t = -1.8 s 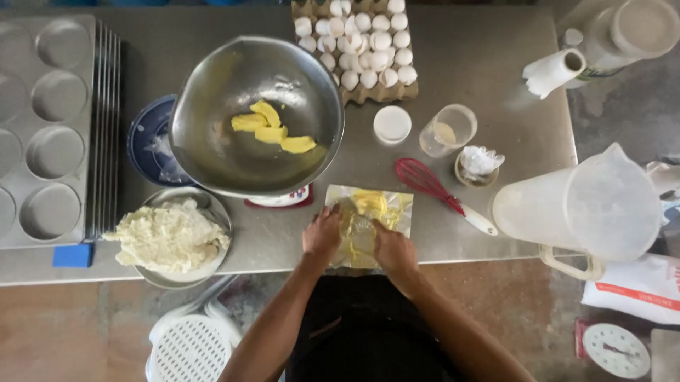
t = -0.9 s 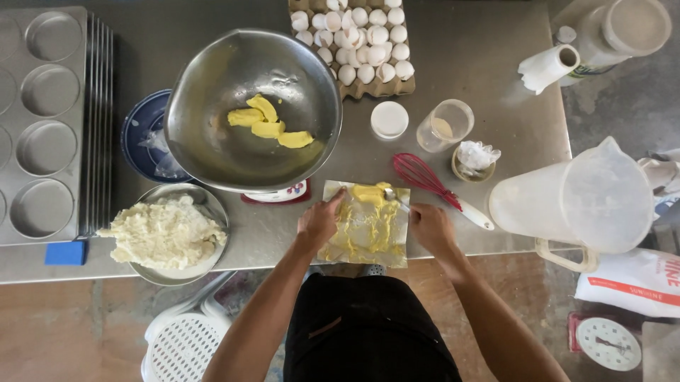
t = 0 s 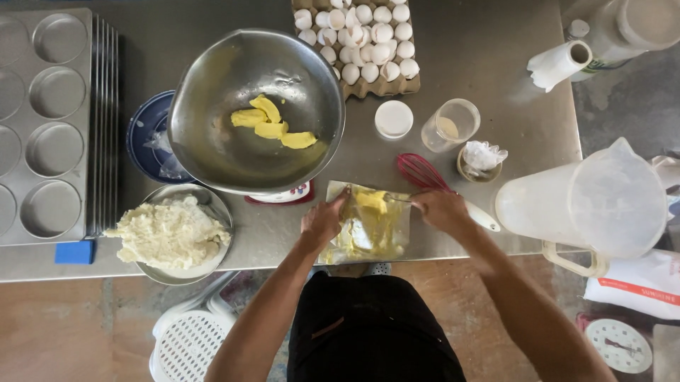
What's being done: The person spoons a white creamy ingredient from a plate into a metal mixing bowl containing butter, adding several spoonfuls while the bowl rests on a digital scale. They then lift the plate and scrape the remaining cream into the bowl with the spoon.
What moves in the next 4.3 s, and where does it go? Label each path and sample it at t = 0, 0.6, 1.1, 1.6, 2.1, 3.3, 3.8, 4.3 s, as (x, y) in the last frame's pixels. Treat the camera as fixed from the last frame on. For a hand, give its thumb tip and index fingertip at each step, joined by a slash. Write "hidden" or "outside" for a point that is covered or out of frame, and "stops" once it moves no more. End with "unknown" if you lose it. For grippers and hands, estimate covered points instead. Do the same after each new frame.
metal spoon: (397, 198) (416, 199) (303, 115) (359, 152) (372, 220) (362, 247) (382, 236) (404, 225)
butter wrapper: (367, 223) (367, 225) (369, 220) (353, 212) (359, 217) (367, 212) stops
left hand: (336, 217)/(350, 189) (333, 219)/(347, 187) (337, 217)/(320, 192) (323, 248)/(328, 253) (323, 251)/(329, 253) (329, 249)/(340, 250) (330, 246)/(338, 245) (327, 245)/(336, 244)
right hand: (416, 203)/(411, 206) (439, 209)/(432, 216) (342, 137)/(330, 117) (390, 165)/(385, 165) (386, 230)/(382, 232) (381, 259)/(378, 256) (412, 261)/(406, 255) (426, 245)/(422, 238)

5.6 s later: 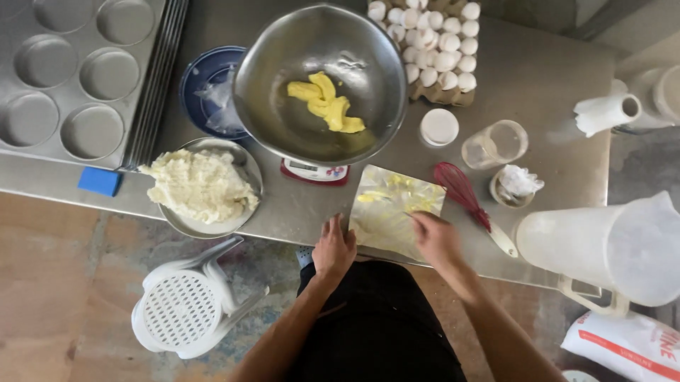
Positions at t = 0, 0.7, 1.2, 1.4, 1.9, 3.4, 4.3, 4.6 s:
metal spoon: (391, 206) (389, 210) (433, 174) (491, 60) (443, 131) (397, 196) (455, 220) (432, 208)
butter wrapper: (395, 212) (392, 216) (394, 215) (391, 213) (391, 213) (398, 220) (403, 229) (401, 229)
left hand: (353, 229)/(339, 214) (347, 226)/(352, 214) (346, 228)/(354, 211) (348, 229)/(354, 212) (350, 223)/(349, 214) (353, 212)/(371, 185) (382, 225)/(386, 191) (387, 234)/(401, 199)
right hand: (414, 222)/(411, 213) (418, 212)/(399, 207) (461, 201)/(452, 199) (488, 115)/(493, 101) (462, 156)/(459, 143) (417, 215)/(406, 202) (474, 237)/(467, 231) (457, 217)/(446, 211)

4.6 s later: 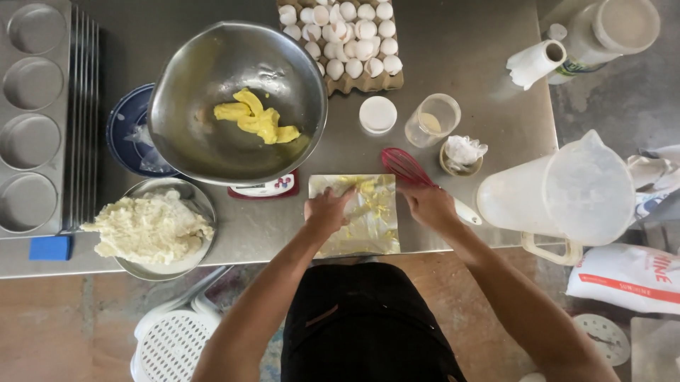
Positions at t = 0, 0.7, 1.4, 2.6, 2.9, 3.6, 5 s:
metal spoon: (385, 188) (408, 220) (374, 203) (285, 117) (270, 119) (396, 226) (405, 227)
butter wrapper: (355, 215) (356, 212) (358, 212) (325, 211) (325, 211) (350, 207) (356, 212)
left hand: (349, 222)/(355, 185) (351, 220)/(355, 183) (326, 211)/(344, 186) (295, 238)/(288, 220) (298, 244)/(291, 228) (340, 218)/(344, 192) (343, 227)/(354, 180)
right hand: (409, 192)/(398, 188) (433, 226)/(423, 225) (393, 214)/(399, 223) (312, 147)/(309, 138) (292, 138)/(291, 135) (433, 234)/(414, 227) (436, 236)/(421, 226)

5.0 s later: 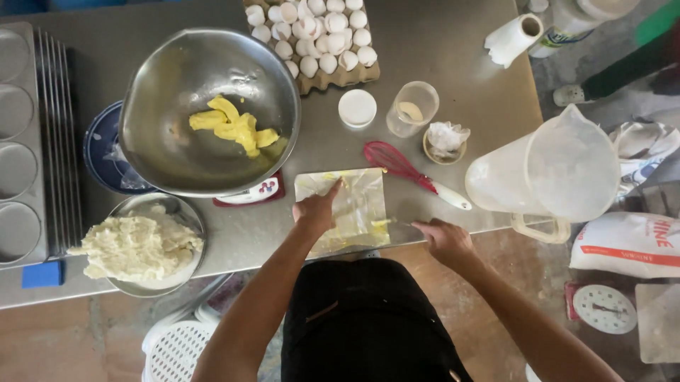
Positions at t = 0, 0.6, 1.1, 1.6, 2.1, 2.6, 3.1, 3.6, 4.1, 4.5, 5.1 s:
metal spoon: (395, 222) (366, 216) (145, 288) (122, 282) (151, 175) (167, 163) (164, 152) (184, 164) (180, 157) (182, 159) (171, 155)
metal spoon: (186, 223) hidden hidden (167, 212) (199, 158) (202, 98) (205, 144) (242, 126) (227, 140) (217, 144) (232, 76)
left hand: (333, 227)/(340, 178) (320, 215)/(309, 204) (162, 290)/(189, 283) (126, 296)/(150, 281) (141, 200)/(170, 183) (157, 188)/(182, 173) (159, 179)/(187, 167) (173, 175)/(180, 176) (169, 176)/(175, 174) (170, 178)/(174, 176) (160, 175)/(168, 174)
right hand: (427, 228)/(412, 219) (393, 237)/(389, 232) (197, 243)/(196, 240) (169, 215)/(178, 215) (213, 167)/(208, 163) (225, 116)/(217, 109) (230, 152)/(221, 150) (259, 143)/(259, 149) (254, 154)/(250, 156) (240, 151)/(241, 152) (263, 107)/(260, 113)

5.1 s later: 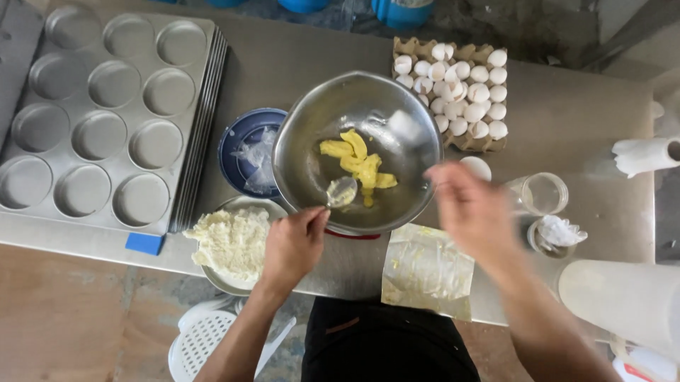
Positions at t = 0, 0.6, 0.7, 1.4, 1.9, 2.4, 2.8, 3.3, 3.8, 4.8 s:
metal spoon: (337, 197) (387, 251) (402, 255) (411, 240) (397, 235) (408, 243) (427, 250) (435, 256) (456, 248) (452, 263)
metal spoon: (412, 142) (478, 195) (482, 222) (448, 273) (448, 265) (447, 255) (468, 282) (464, 286) (490, 265) (441, 314)
butter wrapper: (427, 271) (427, 271) (427, 271) (438, 277) (432, 272) (436, 275) (442, 276) (445, 277) (443, 257) (434, 267)
left hand: (325, 214)/(327, 213) (366, 262)/(364, 260) (388, 271)/(386, 271) (406, 251)/(403, 248) (391, 258)/(390, 249) (402, 258)/(398, 254) (418, 265)/(413, 261) (426, 268)/(422, 269) (438, 269)/(436, 262) (443, 269)/(438, 268)
right hand: (442, 181)/(432, 183) (493, 220)/(482, 221) (496, 251)/(492, 246) (461, 298)/(447, 285) (447, 287)/(441, 284) (466, 279)/(455, 269) (484, 303)/(476, 299) (481, 304)/(476, 312) (508, 295)/(501, 301) (443, 335)/(442, 328)

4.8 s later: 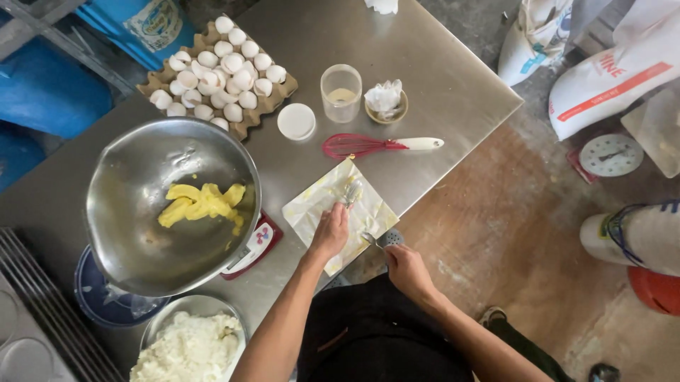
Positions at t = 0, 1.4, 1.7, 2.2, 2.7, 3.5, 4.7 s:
metal spoon: (350, 198) (318, 218) (322, 214) (322, 189) (315, 183) (323, 189) (287, 247)
metal spoon: (374, 242) (350, 272) (371, 205) (358, 190) (349, 241) (352, 194) (314, 188)
left hand: (346, 211)/(346, 211) (314, 231)/(314, 233) (319, 226)/(317, 228) (322, 201)/(321, 202) (317, 199)/(319, 199) (322, 216)/(323, 213) (292, 271)/(290, 266)
right hand: (388, 254)/(384, 251) (369, 280)/(368, 282) (387, 221)/(382, 218) (376, 198)/(370, 197) (370, 244)/(365, 246) (373, 213)/(367, 209) (335, 198)/(339, 202)

